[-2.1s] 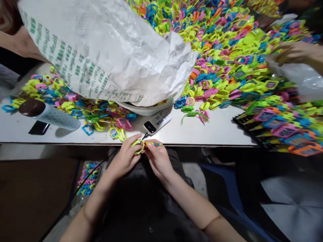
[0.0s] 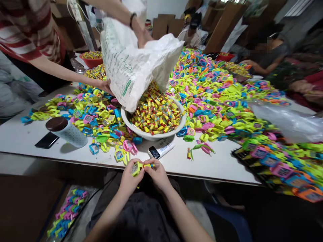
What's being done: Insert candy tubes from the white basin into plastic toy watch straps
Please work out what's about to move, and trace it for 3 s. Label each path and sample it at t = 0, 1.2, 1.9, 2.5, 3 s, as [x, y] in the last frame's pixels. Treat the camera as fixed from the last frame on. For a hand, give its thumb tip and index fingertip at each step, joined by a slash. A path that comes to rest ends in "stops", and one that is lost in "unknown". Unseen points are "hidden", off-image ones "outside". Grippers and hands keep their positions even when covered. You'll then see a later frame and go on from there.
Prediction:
yellow toy watch strap: [137, 169] [121, 149] [117, 148] stops
yellow candy tube with red cap: [189, 154] [184, 155] [183, 142] [171, 122] [173, 121]
left hand: [143, 169]/[141, 165] [125, 147]/[120, 142] [122, 147]/[116, 142] stops
right hand: [143, 168]/[145, 165] [187, 157]/[187, 152] [183, 144]/[190, 140] [168, 120]/[169, 119] [169, 118]/[169, 118]

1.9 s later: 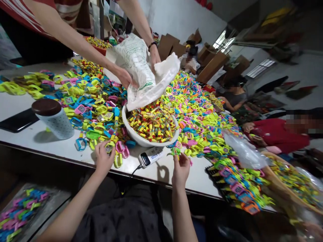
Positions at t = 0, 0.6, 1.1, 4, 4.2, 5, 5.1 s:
yellow toy watch strap: [109, 147] [109, 148] [109, 148] [110, 157] [133, 166] [102, 150] hidden
yellow candy tube with red cap: [176, 153] [172, 134] [173, 132] hidden hidden hidden hidden
left hand: [114, 148]/[109, 141] [114, 147]/[109, 141] [114, 148]/[110, 141] [116, 161]/[108, 150] [134, 170]/[130, 158] [108, 155]/[97, 145] [109, 153]/[100, 141]
right hand: [176, 155]/[181, 153] [168, 131]/[168, 130] [168, 129]/[168, 129] unknown

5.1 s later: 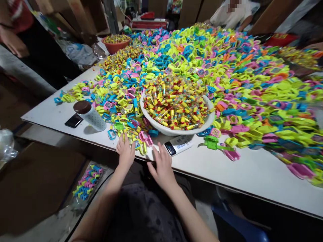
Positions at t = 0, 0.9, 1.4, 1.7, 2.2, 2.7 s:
left hand: [134, 142]/[124, 132] [127, 124]/[117, 116] [125, 119]/[115, 111] [124, 120]/[115, 112] [123, 122]/[114, 113] [134, 137]/[133, 128]
right hand: [150, 162]/[152, 146] [127, 131]/[128, 122] [125, 124]/[125, 116] [124, 126]/[125, 118] [166, 133]/[165, 125] [173, 129]/[170, 126]

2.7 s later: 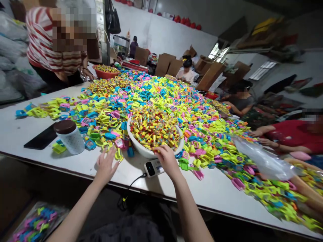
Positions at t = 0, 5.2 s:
left hand: [117, 160]/[116, 150] [124, 186]/[127, 188]
right hand: [156, 152]/[154, 149] [148, 108]/[148, 106]

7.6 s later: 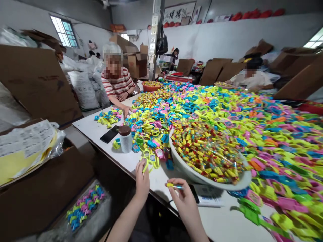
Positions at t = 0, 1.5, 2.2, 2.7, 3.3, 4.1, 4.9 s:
yellow toy watch strap: [145, 165] [181, 196] [183, 200] [185, 206] [177, 200] [159, 195] [111, 143]
yellow candy tube with red cap: [174, 186] [197, 198] [202, 202] [201, 203] [199, 202] [175, 196] [159, 154]
left hand: [147, 169]/[147, 163] [181, 191]/[179, 184] [187, 197]/[186, 192] [186, 196]/[184, 194] [185, 200]/[182, 195] [166, 195]/[165, 192] [108, 137]/[112, 134]
right hand: [171, 186]/[173, 183] [199, 195]/[191, 197] [205, 197]/[198, 202] [203, 197]/[196, 202] [194, 196]/[191, 196] [173, 191]/[170, 193] [154, 155]/[154, 149]

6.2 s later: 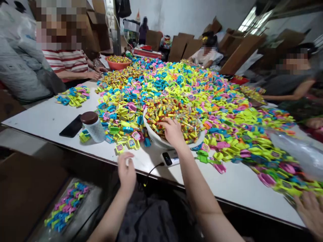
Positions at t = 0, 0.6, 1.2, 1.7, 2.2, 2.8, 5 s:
yellow toy watch strap: [120, 148] [120, 148] [120, 154] [148, 169] [151, 177] [147, 176] [148, 179]
yellow candy tube with red cap: hidden [184, 132] [165, 175] [166, 170] [167, 169] [167, 170] [161, 172]
left hand: [129, 160]/[132, 158] [139, 182]/[141, 180] [121, 152]/[119, 149] [154, 169]/[147, 159] [154, 172]/[151, 167] [150, 172]/[150, 166] [155, 177]/[153, 174]
right hand: [165, 128]/[158, 124] [181, 132]/[179, 129] [163, 176]/[163, 172] [167, 170]/[163, 167] [169, 168]/[164, 166] [166, 171]/[162, 168] [159, 176]/[159, 170]

